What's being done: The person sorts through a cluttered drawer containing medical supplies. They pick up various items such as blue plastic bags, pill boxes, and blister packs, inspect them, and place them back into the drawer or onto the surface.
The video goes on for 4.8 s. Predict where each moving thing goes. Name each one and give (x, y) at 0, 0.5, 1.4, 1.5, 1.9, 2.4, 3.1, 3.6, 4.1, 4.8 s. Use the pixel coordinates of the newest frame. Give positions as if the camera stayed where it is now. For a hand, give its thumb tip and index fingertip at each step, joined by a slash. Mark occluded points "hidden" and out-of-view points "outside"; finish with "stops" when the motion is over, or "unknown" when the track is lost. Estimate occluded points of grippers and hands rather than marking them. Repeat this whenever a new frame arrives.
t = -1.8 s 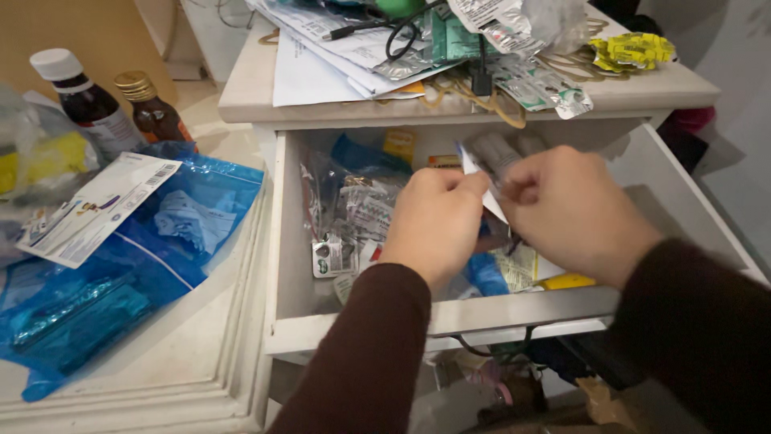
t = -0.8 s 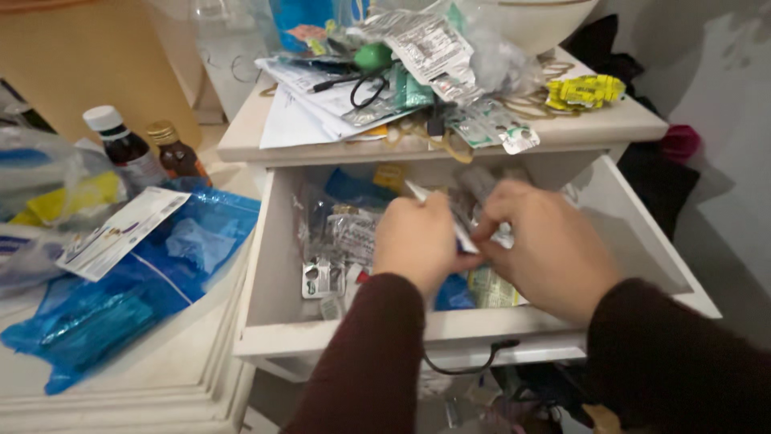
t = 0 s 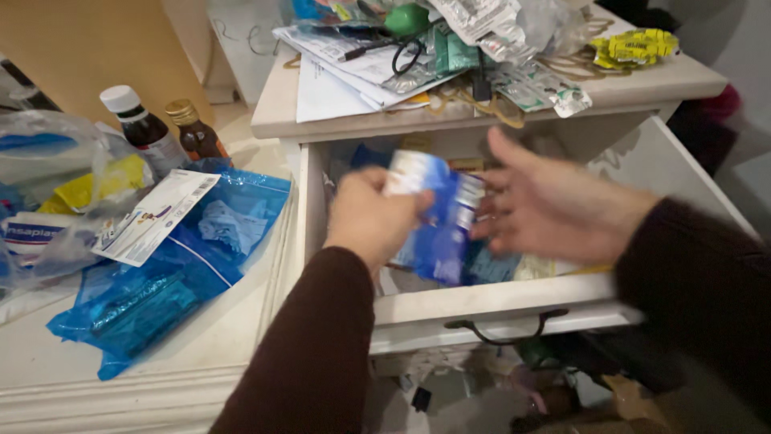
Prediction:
blue and white flat packet: (434, 217) (405, 259) (371, 184) (370, 188) (400, 210) (419, 181) (430, 165) stops
small blue zip bag with white label: (490, 265) (475, 245) (504, 224) (521, 187) (510, 174) stops
crumpled blue pill bag: hidden (489, 275) (549, 242) (549, 210) (533, 225) (533, 225) (518, 273) (524, 262) stops
yellow and orange medicine box: (465, 166) (465, 166) (465, 166) (465, 166) (465, 166) (465, 166) (466, 209) (436, 185) (453, 189) (453, 189)
yellow bottle with white cap: (584, 275) (584, 275) (584, 275) (584, 275) (584, 275) (570, 246) (544, 198) stops
bunch of white cotton swabs: hidden (441, 273) (441, 273) (441, 273) (441, 273) (441, 273) (441, 273) (441, 273) (441, 273) (429, 261)
left hand: (425, 196)/(415, 194) (414, 239)/(389, 229) (387, 199)/(374, 198) (384, 207)/(371, 199) (403, 220)/(381, 201) (407, 167)/(389, 161) (437, 246)/(431, 216) (449, 259)/(425, 232) (409, 256)/(401, 246) (415, 230)/(403, 233)
right hand: (490, 160)/(476, 191) (493, 274)/(496, 252) (530, 232)/(535, 214) (541, 204)/(556, 197) (568, 249)/(575, 239) (569, 247)/(581, 235) (501, 268)/(497, 254) (462, 198)/(453, 199) (461, 258)/(467, 255) (467, 289)/(434, 272)

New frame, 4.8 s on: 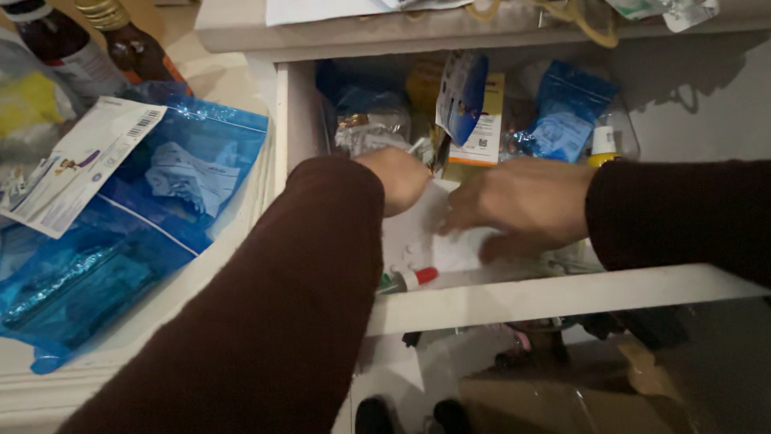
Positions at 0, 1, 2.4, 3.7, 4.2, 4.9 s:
crumpled blue pill bag: (568, 232) (568, 232) (568, 232) (589, 199) (605, 198) (605, 198)
bunch of white cotton swabs: (443, 223) (464, 141) (524, 191) (616, 144) (624, 240) (608, 244)
left hand: (421, 178)/(403, 180) (465, 163)/(471, 176) (463, 212)/(431, 225) (489, 289)/(476, 259) (568, 283)/(527, 279) (538, 285)/(524, 282)
right hand: (484, 256)/(442, 232) (454, 120)/(462, 163) (536, 199)/(550, 215) (598, 150)/(619, 177) (602, 282)/(605, 275) (591, 280)/(599, 283)

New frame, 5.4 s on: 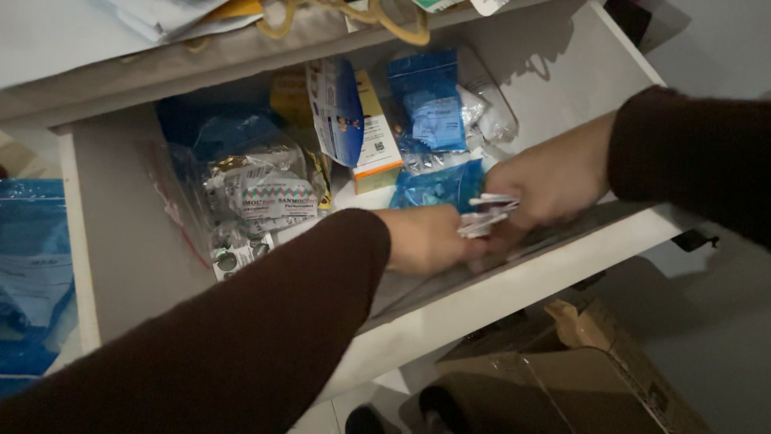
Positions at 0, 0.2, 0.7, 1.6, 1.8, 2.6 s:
bunch of white cotton swabs: (492, 211) (492, 213) (506, 128) (490, 156) (456, 138) (430, 139)
left hand: (488, 255)/(462, 262) (497, 252)/(474, 264) (418, 164)/(417, 200) (431, 66)/(446, 121) (437, 49)/(465, 126) (438, 96)/(454, 117)
right hand: (494, 245)/(502, 242) (499, 236)/(511, 234) (473, 154)/(502, 195) (466, 97)/(451, 123) (440, 89)/(411, 108) (420, 98)/(412, 90)

